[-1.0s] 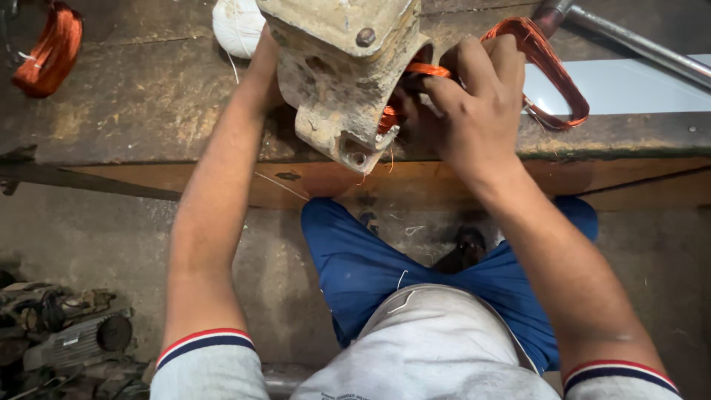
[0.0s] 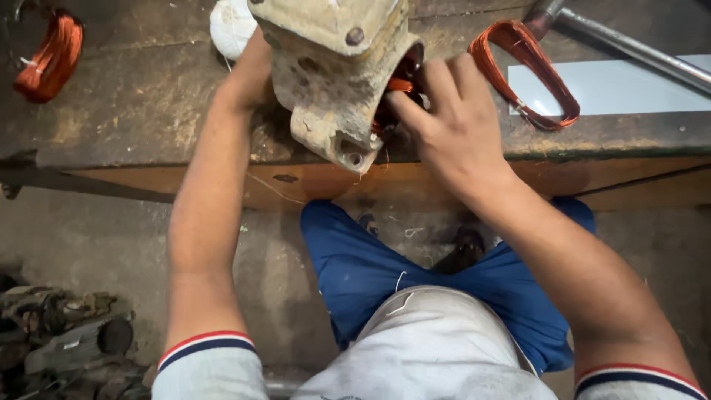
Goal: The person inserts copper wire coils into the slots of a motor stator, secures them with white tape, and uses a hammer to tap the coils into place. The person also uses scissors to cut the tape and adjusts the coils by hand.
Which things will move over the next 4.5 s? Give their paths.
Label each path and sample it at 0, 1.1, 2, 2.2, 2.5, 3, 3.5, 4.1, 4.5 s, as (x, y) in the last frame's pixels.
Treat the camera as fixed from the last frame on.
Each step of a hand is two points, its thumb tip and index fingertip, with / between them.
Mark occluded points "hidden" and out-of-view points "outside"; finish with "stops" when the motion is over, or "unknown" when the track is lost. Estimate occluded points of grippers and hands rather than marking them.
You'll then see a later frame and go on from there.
white insulation strip: (611, 87) (611, 87) (611, 87) (611, 87) (697, 126) (641, 144) outside outside outside
brass-handled scissors: hidden hidden outside outside outside outside (561, 276) (564, 230) (555, 214)
copper wire coil: (400, 86) (386, 97) (374, 129) stops
left hand: (296, 26)/(315, 12) (272, 3)/outside (521, 209)/(533, 170) (541, 168)/(536, 97) (514, 181)/(534, 162) (532, 163)/(523, 142) (546, 148)/(540, 132) (562, 145)/(566, 97) (550, 134)/(556, 92)
right hand: (418, 111)/(403, 96) (417, 113)/(396, 87) (593, 118)/(610, 79) outside outside outside (550, 318)/(531, 305) (535, 271)/(534, 270) (525, 250)/(530, 261)

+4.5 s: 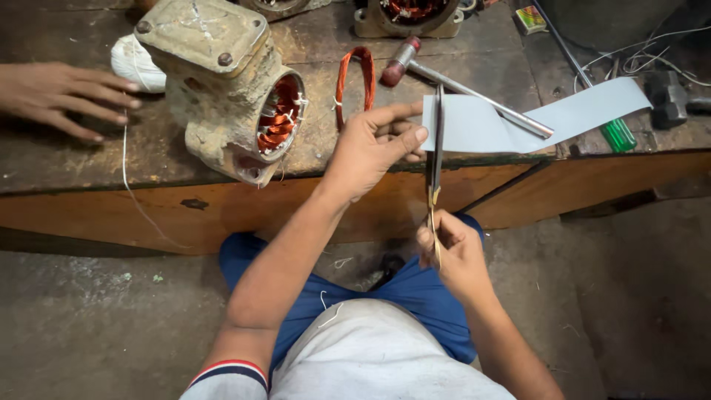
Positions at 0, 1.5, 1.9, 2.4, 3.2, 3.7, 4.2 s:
white insulation strip: (539, 124) (440, 98) stops
brass-handled scissors: (433, 194) (475, 122) stops
small white insulation piece: hidden (330, 191) (305, 105) hidden hidden hidden hidden
copper wire coil: (280, 116) (280, 116) (280, 116) (287, 92) (288, 88) (296, 81) (296, 78)
left hand: (422, 132)/(425, 105) (252, 189)/(255, 187) (214, 97)/(219, 42) (228, 56)/(239, 46) (220, 52)/(239, 37) (260, 88)/(247, 39) (218, 50)/(239, 36)
right hand: (418, 229)/(424, 241) (345, 197)/(342, 188) (317, 120)/(310, 113) (316, 115)/(302, 99) (312, 115)/(305, 97) (313, 114)/(312, 97) (322, 106)/(310, 87)

